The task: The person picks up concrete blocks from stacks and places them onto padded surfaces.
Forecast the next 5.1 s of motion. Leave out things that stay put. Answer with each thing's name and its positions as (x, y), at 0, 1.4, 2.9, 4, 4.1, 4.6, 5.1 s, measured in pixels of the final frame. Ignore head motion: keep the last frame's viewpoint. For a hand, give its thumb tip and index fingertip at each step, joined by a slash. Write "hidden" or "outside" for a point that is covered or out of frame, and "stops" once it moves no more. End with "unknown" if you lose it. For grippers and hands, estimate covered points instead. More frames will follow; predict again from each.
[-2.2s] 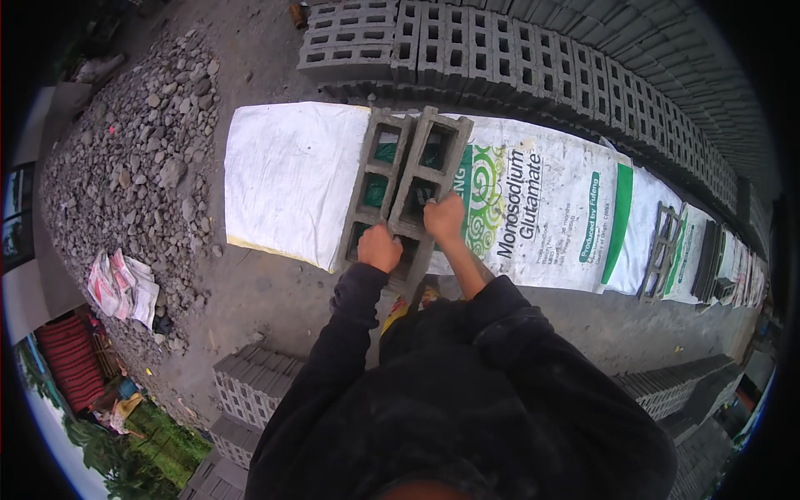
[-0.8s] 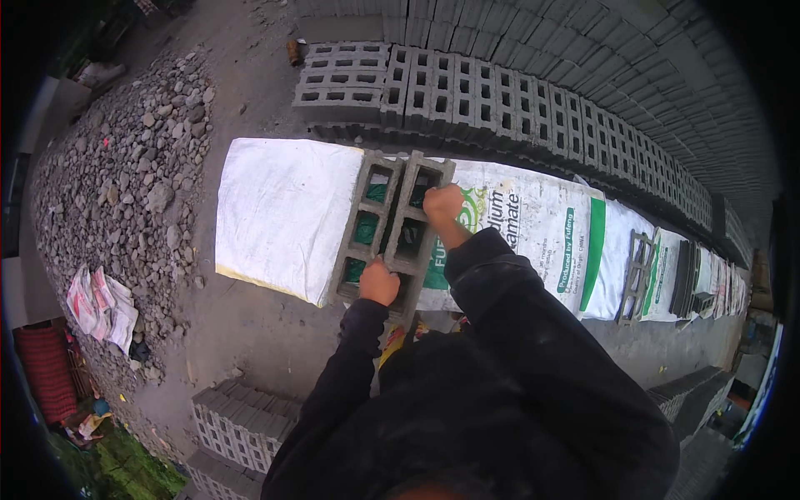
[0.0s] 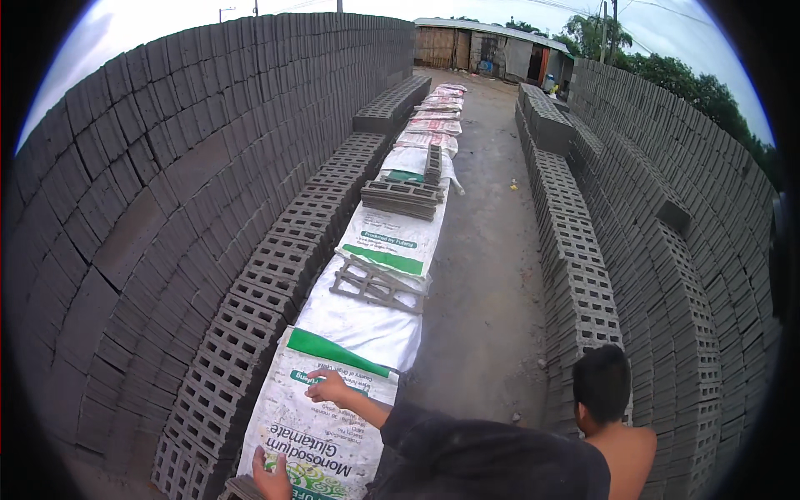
left hand: (281, 457)/(259, 447) (486, 260)/(478, 271) (458, 229)/(458, 238) (428, 206)/(423, 217) (427, 207)/(423, 217) (427, 195)/(419, 208) (433, 191)/(421, 195)
right hand: (309, 387)/(310, 373) (548, 284)/(552, 286) (471, 170)/(469, 174) (403, 195)/(409, 200) (402, 193)/(409, 199) (397, 186)/(402, 200) (392, 178)/(394, 187)

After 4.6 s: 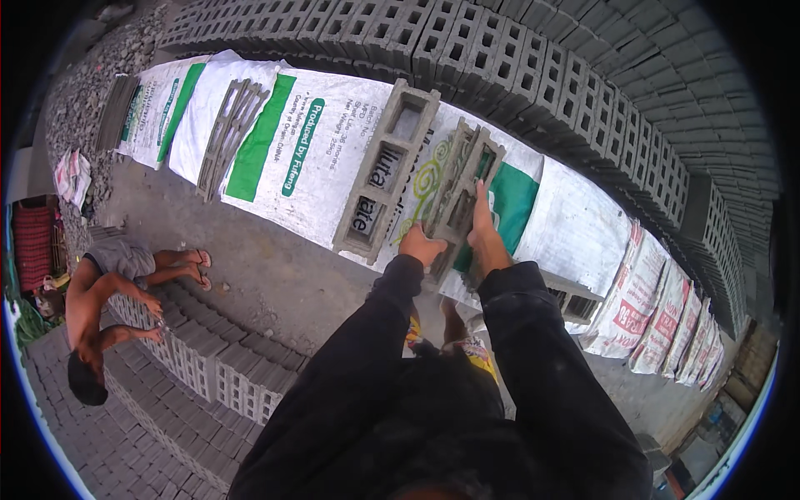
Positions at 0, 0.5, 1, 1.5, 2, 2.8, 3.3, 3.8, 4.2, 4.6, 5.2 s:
thin broken concrete block section: (460, 200) (462, 210) (463, 213) (474, 213) (568, 335) (534, 293) (541, 296) (544, 296) (541, 291) (540, 291) (544, 298)
left hand: (438, 239)/(417, 217) (449, 256)/(434, 224) (450, 270)/(429, 243) (437, 268)/(424, 234) (500, 331)/(524, 293) (507, 295)/(517, 261) (512, 282)/(525, 255) (501, 271)/(516, 250) (503, 261)/(511, 253) (505, 262)/(508, 258) (500, 263)/(505, 257)
right hand: (476, 176)/(468, 192) (486, 162)/(487, 173) (489, 168)/(483, 169) (528, 165)/(520, 168) (616, 322)/(610, 320) (567, 282)/(565, 284) (565, 278)/(566, 282) (585, 308)/(603, 288) (579, 291)/(581, 285) (579, 289)/(581, 287) (577, 305)/(582, 301)

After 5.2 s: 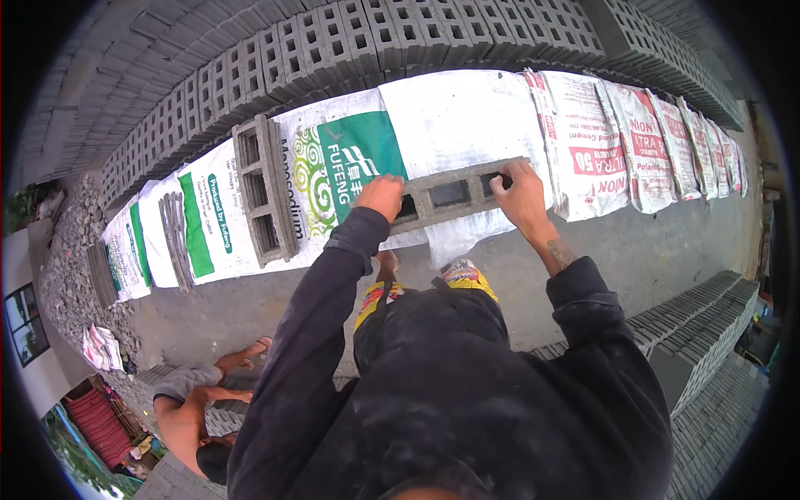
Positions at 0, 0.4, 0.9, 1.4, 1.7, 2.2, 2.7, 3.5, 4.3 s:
left hand: (394, 193)/(395, 185) (407, 190)/(407, 174) (425, 209)/(403, 210) (429, 196)/(414, 202) (382, 217)/(357, 222) (380, 206)/(365, 214) (386, 206)/(371, 209) (388, 205)/(375, 208) (353, 195)/(374, 204)
right hand: (491, 178)/(496, 172) (472, 181)/(485, 187) (460, 178)/(462, 182) (464, 180)/(475, 178) (469, 181)/(476, 180) (452, 189)/(464, 179) (389, 188)/(386, 182) (399, 197)/(391, 183) (540, 163)/(531, 174)

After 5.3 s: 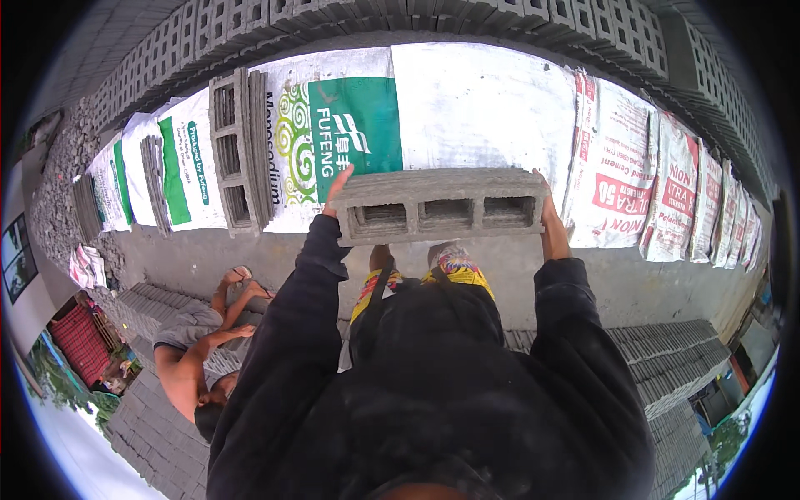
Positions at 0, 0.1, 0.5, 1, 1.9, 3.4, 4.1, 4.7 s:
thin broken concrete block section: (444, 211) (447, 211) (454, 234) (458, 238) (453, 251) (418, 279) (259, 319) (166, 290)
short three-hole concrete block section: (441, 182) (444, 182) (444, 203) (444, 208) (438, 220) (392, 251) (242, 310) (164, 289)
left hand: (347, 160)/(363, 169) (351, 164)/(365, 173) (360, 209)/(373, 209) (365, 219)/(380, 220) (363, 240)/(377, 237) (327, 281)/(340, 275) (248, 351)/(255, 343) (189, 329)/(191, 319)
right hand: (535, 166)/(520, 167) (536, 167)/(519, 168) (532, 165)/(518, 171) (538, 171)/(526, 177) (521, 176)/(511, 182) (460, 186)/(453, 197) (208, 249)/(225, 253) (132, 248)/(144, 248)

